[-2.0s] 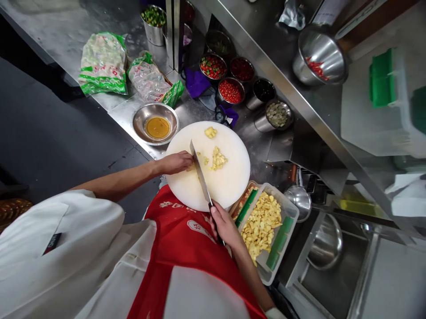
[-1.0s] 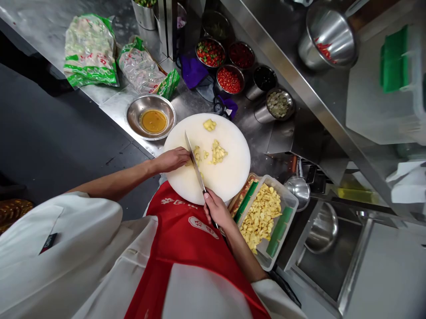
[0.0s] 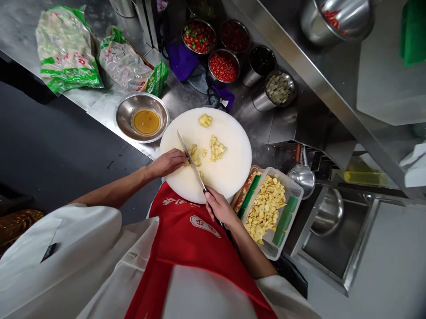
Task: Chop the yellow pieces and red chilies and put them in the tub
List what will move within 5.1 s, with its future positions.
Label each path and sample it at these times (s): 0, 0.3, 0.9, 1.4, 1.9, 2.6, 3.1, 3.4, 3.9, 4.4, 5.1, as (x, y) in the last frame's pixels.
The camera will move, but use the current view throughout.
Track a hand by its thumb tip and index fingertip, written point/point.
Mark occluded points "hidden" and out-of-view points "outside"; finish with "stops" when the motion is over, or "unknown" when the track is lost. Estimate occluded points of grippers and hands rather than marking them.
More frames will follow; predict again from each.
cleaver with black handle: (194, 167) (196, 174) (196, 174) (201, 182) (201, 183) (201, 183) (189, 164) (199, 177) (197, 158) (194, 183) (210, 171)
left hand: (185, 164)/(189, 163) (184, 165)/(188, 163) (185, 165)/(188, 164) (184, 164)/(187, 164) (182, 164)/(186, 163) (183, 166)/(187, 165) (183, 166)/(186, 165) (183, 166)/(186, 165) (186, 163)/(189, 162) (166, 109)/(165, 107) (217, 159)/(211, 159)
right hand: (206, 194)/(200, 187) (208, 201)/(203, 194) (209, 201)/(203, 194) (213, 208)/(207, 200) (215, 210)/(208, 202) (216, 212)/(210, 205) (203, 189)/(198, 186) (217, 206)/(211, 202) (210, 184)/(207, 187) (213, 216)/(207, 201) (219, 199)/(218, 182)

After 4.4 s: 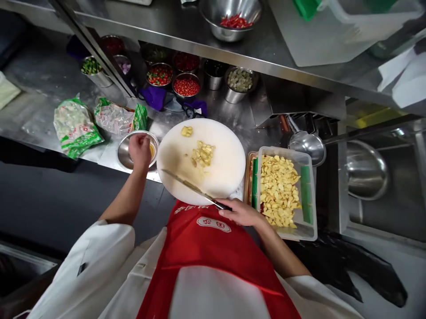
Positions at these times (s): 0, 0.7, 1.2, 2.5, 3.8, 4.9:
cleaver with black handle: (193, 187) (204, 172) (197, 179) (208, 163) (201, 171) (197, 173)
yellow ginger chunk: (187, 131) (187, 131) (187, 131) (171, 140) (187, 165) (187, 167)
left hand: (149, 137)/(149, 136) (207, 159)/(203, 161) (212, 160)/(217, 150) (170, 139)/(167, 138) (188, 170)/(190, 171) (189, 171)/(191, 174)
right hand: (219, 210)/(212, 200) (222, 194)/(216, 180) (221, 199)/(212, 186) (220, 190)/(215, 185) (222, 194)/(220, 192) (215, 189)/(217, 190)

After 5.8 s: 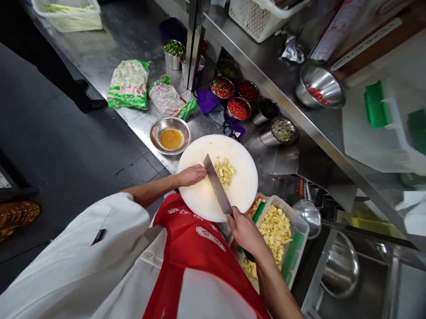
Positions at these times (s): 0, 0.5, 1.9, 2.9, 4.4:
cleaver with black handle: (219, 189) (209, 177) (207, 173) (207, 176) (213, 183)
right hand: (222, 207)/(222, 209) (219, 204)/(219, 206) (214, 199)/(214, 201) (216, 202)/(216, 204) (220, 206)/(220, 210)

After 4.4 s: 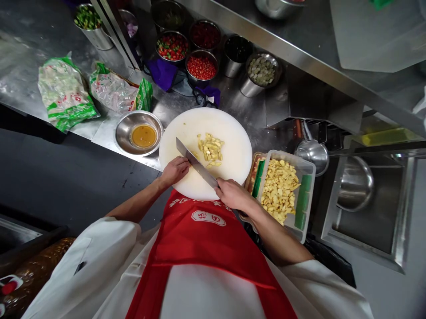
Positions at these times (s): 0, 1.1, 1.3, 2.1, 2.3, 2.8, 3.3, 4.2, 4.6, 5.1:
cleaver with black handle: (200, 167) (215, 182) (232, 187) (214, 165) (205, 162) (266, 198) (311, 193) (325, 236) (363, 228) (284, 190)
pile of chopped yellow ginger: (210, 149) (207, 149) (211, 153) (210, 156) (207, 155) (274, 178) (281, 193) hidden hidden hidden
left hand: (188, 166)/(191, 167) (211, 146)/(212, 133) (209, 137)/(209, 127) (212, 160)/(213, 145) (211, 152)/(212, 143) (290, 175)/(289, 163) (293, 185)/(285, 177) (294, 175)/(284, 166) (288, 188)/(281, 183) (204, 157)/(204, 147)
right hand: (215, 187)/(217, 190) (236, 212)/(222, 197) (248, 233)/(241, 212) (204, 188)/(208, 189) (192, 185)/(196, 184) (251, 211)/(253, 210) (291, 220)/(290, 215) (308, 255)/(311, 252) (317, 243)/(322, 245) (265, 216)/(266, 216)

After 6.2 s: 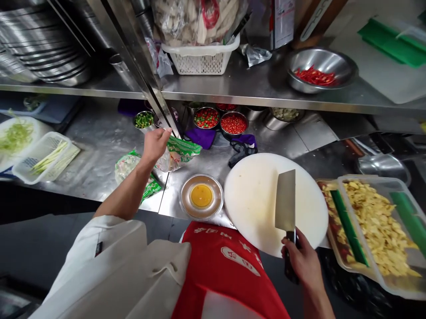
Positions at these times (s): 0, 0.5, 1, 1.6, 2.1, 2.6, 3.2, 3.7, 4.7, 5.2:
cleaver with black handle: (286, 206) (288, 202) (289, 200) (288, 197) (290, 198) (249, 173) (216, 160) (217, 157) (273, 192) (272, 191)
green-edged bag of red chilies: (173, 153) (199, 153) (201, 155) (203, 156) (201, 158) (204, 160) (201, 158) (194, 152) (203, 147) (395, 260)
left hand: (172, 130)/(163, 143) (169, 125)/(165, 136) (174, 160)/(165, 160) (198, 148)/(196, 141) (191, 142)/(186, 144) (196, 145)/(188, 150) (198, 145)/(188, 151) (197, 140)/(187, 146) (198, 99)/(203, 104) unknown
right hand: (283, 237)/(286, 228) (283, 234)/(283, 229) (283, 232)/(283, 226) (282, 228)/(281, 222) (286, 228)/(285, 219) (254, 212)/(249, 202) (222, 196)/(219, 191) (223, 194)/(219, 190) (263, 219)/(265, 209) (317, 260)/(315, 242)

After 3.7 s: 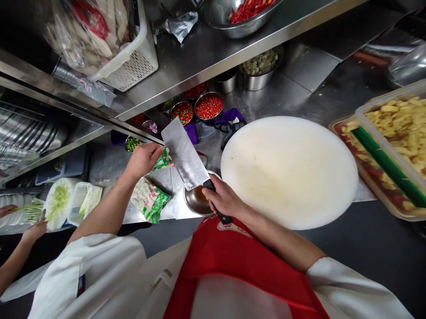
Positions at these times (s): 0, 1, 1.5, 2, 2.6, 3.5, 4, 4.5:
cleaver with black handle: (186, 158) (274, 163) (270, 161) stops
green-edged bag of red chilies: (168, 160) (172, 152) (365, 200) hidden hidden hidden outside hidden
left hand: (163, 149)/(159, 157) (143, 111)/(148, 114) unknown
right hand: (204, 191)/(201, 188) (271, 197)/(272, 185) (337, 228)/(334, 206) unknown

